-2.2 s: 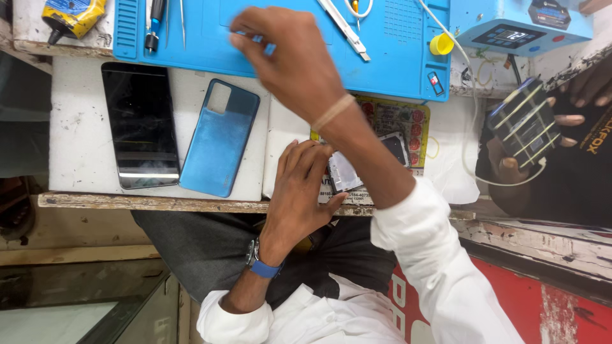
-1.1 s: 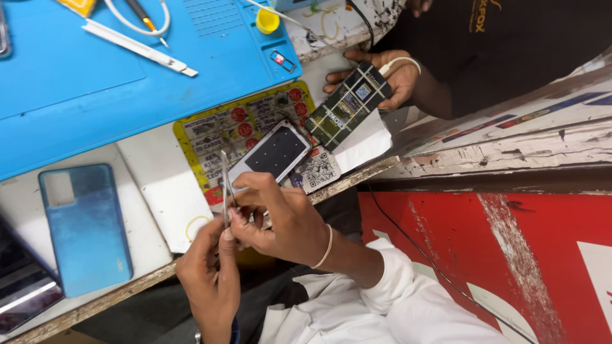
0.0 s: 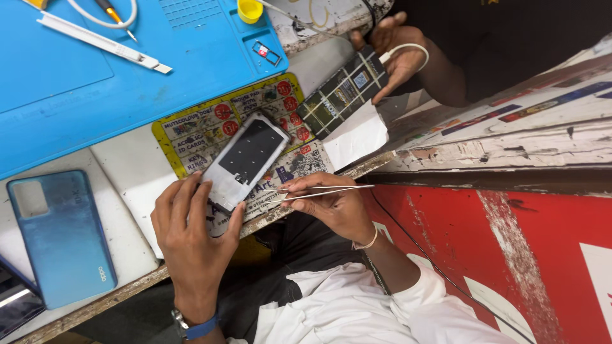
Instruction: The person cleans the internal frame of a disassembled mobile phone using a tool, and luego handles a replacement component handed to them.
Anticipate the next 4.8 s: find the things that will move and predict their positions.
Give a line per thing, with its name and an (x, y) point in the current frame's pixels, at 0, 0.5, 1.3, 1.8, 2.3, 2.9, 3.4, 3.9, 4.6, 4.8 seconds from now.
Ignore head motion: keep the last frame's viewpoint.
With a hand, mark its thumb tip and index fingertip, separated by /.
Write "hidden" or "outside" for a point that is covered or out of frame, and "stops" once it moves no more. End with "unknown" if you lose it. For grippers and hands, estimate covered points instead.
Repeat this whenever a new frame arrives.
metal tweezers: (323, 191) (276, 190) (243, 199) (247, 202) (251, 199) (248, 199) (248, 196) (248, 187) (238, 185) (231, 178)
black and silver phone internal frame: (244, 163) (211, 156) (198, 166) (200, 165) (199, 162) (200, 165) (200, 164) (198, 163) (192, 167) (189, 164)
left hand: (239, 207)/(208, 184) (245, 202)/(191, 193) (237, 222)/(192, 177) (236, 223)/(193, 175) (235, 223)/(194, 176) (236, 223)/(194, 176) (234, 222)/(194, 178) (236, 223)/(193, 178) (230, 223)/(176, 169) (226, 225)/(166, 159)
right hand: (296, 204)/(293, 189) (263, 195)/(257, 176) (245, 203)/(240, 198) (245, 205)/(241, 202) (246, 204)/(243, 200) (243, 203)/(239, 201) (243, 200)/(235, 198) (240, 193)/(229, 192) (233, 190)/(224, 190) (227, 191)/(220, 192)

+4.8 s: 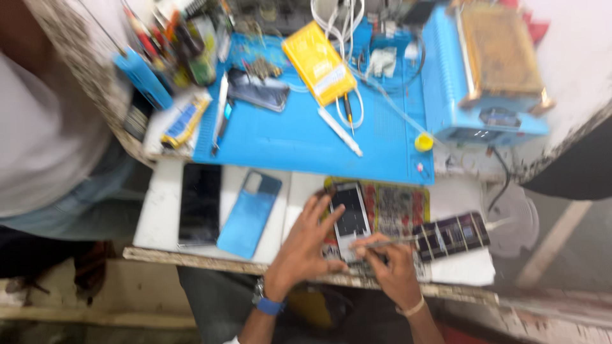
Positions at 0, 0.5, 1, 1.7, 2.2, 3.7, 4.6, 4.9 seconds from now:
metal tweezers: (385, 242) (379, 242) (386, 252) (393, 254) (385, 238) (372, 221) (378, 225) (384, 222)
black and silver phone internal frame: (351, 220) (349, 228) (356, 227) (357, 226) (357, 229) (355, 228) (363, 233) (364, 239)
left hand: (344, 274)/(339, 209) (346, 276)/(341, 200) (355, 282)/(347, 207) (356, 272)/(346, 202) (356, 272)/(344, 201) (354, 260)/(337, 199) (361, 264)/(340, 208) (358, 255)/(341, 202)
right hand: (361, 252)/(356, 249) (359, 247)/(354, 246) (368, 254)/(365, 250) (368, 254)/(365, 250) (362, 241)/(358, 235) (355, 230)/(352, 225) (362, 236)/(359, 233) (361, 229)/(355, 225)

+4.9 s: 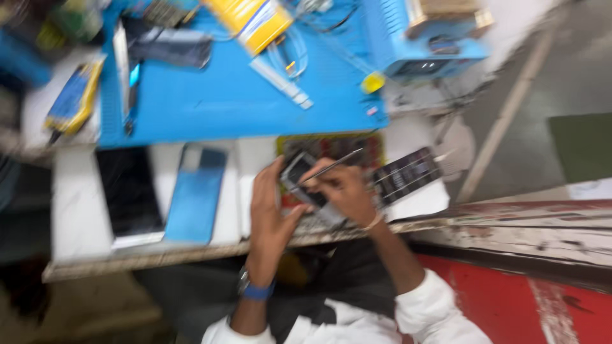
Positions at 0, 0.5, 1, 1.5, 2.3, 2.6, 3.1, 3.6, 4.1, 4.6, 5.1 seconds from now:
metal tweezers: (331, 166) (322, 170) (321, 172) (313, 170) (317, 167) (314, 170) (313, 165) (313, 165) (312, 165) (313, 159) (306, 157)
black and silver phone internal frame: (314, 189) (303, 182) (301, 184) (298, 182) (303, 181) (303, 178) (306, 179) (303, 181) (305, 180) (309, 176) (304, 185)
left hand: (311, 207)/(280, 156) (301, 203)/(273, 151) (302, 202)/(274, 153) (302, 201)/(272, 157) (302, 201)/(271, 157) (302, 200)/(270, 157) (301, 200)/(269, 159) (301, 201)/(267, 159) (298, 200)/(265, 159) stops
right hand: (309, 180)/(301, 177) (300, 186)/(297, 183) (293, 184)/(291, 179) (285, 177)/(285, 174) (285, 175)/(285, 171) (287, 180)/(283, 175) (283, 177)/(280, 172) (287, 182)/(284, 176) (287, 181)/(283, 177) (287, 179)/(285, 174) (283, 179)/(284, 175)

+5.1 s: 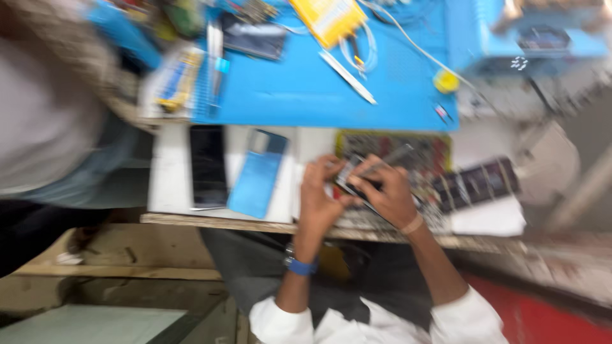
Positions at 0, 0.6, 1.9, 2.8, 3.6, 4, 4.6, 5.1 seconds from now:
metal tweezers: (381, 163) (376, 156) (405, 159) (402, 173) (382, 187) stops
black and silver phone internal frame: (373, 188) (362, 184) (372, 193) (372, 193) (359, 182) (361, 182) (367, 183) (368, 182)
left hand: (366, 200)/(338, 156) (357, 197)/(331, 153) (267, 160)/(285, 136) (334, 193)/(328, 171) (347, 190)/(331, 150) stops
right hand: (353, 179)/(355, 176) (349, 171)/(350, 167) (371, 161)/(375, 161) (374, 176)/(376, 172) (345, 179)/(358, 181) (345, 181)/(357, 184) (351, 174)/(362, 178) (346, 180)/(360, 184)

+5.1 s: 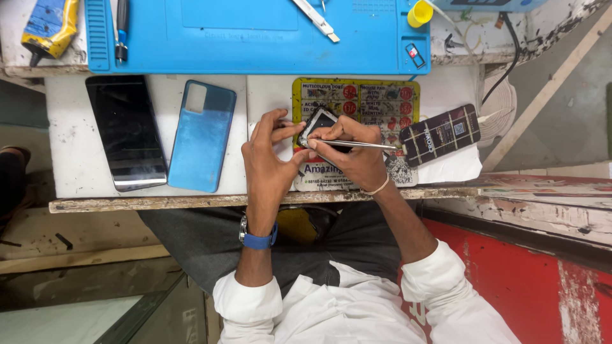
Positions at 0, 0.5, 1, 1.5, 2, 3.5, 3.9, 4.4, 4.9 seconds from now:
metal tweezers: (352, 144) (353, 145) (353, 145) (356, 142) (348, 141) (399, 209) (421, 205) (467, 202) (405, 221)
black and silver phone internal frame: (338, 143) (339, 144) (340, 144) (344, 143) (337, 142) (354, 162) (360, 163) (360, 161) (352, 163)
left hand: (315, 151)/(287, 112) (313, 150)/(290, 113) (315, 151)/(290, 114) (317, 152)/(284, 111) (315, 151)/(280, 109) (303, 154)/(287, 137) (324, 180)/(322, 130) (337, 188)/(328, 138) (321, 258)/(299, 228)
right hand: (311, 143)/(327, 146) (313, 145)/(330, 147) (312, 144)/(328, 147) (317, 134)/(336, 138) (314, 139)/(328, 138) (361, 191)/(380, 190) (387, 192)/(399, 194) (434, 177)/(439, 184) (373, 206)/(380, 199)

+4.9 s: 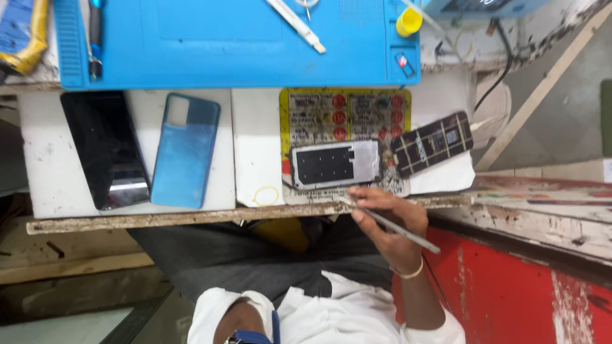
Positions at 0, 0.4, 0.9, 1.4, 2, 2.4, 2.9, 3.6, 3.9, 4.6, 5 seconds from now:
metal tweezers: (388, 225) (372, 206) (455, 183) (457, 200) (423, 187) (419, 165) (332, 167) (333, 162) (336, 167) (334, 156) (341, 155)
left hand: (301, 267)/(276, 239) (293, 226)/(281, 188) (315, 209)/(303, 150) (383, 176)/(387, 138) (324, 191)/(312, 145) (301, 202)/(284, 137) (293, 197)/(273, 133) (293, 195)/(269, 138) (298, 195)/(272, 138) stops
right hand: (355, 209)/(363, 202) (345, 204)/(345, 193) (446, 160)/(447, 158) (444, 171)/(454, 168) (398, 177)/(410, 164) (387, 148)/(394, 142) (300, 161)/(308, 158) (299, 162)/(307, 159) (299, 167)/(304, 163) (303, 158)/(308, 153) (304, 155)/(311, 152)

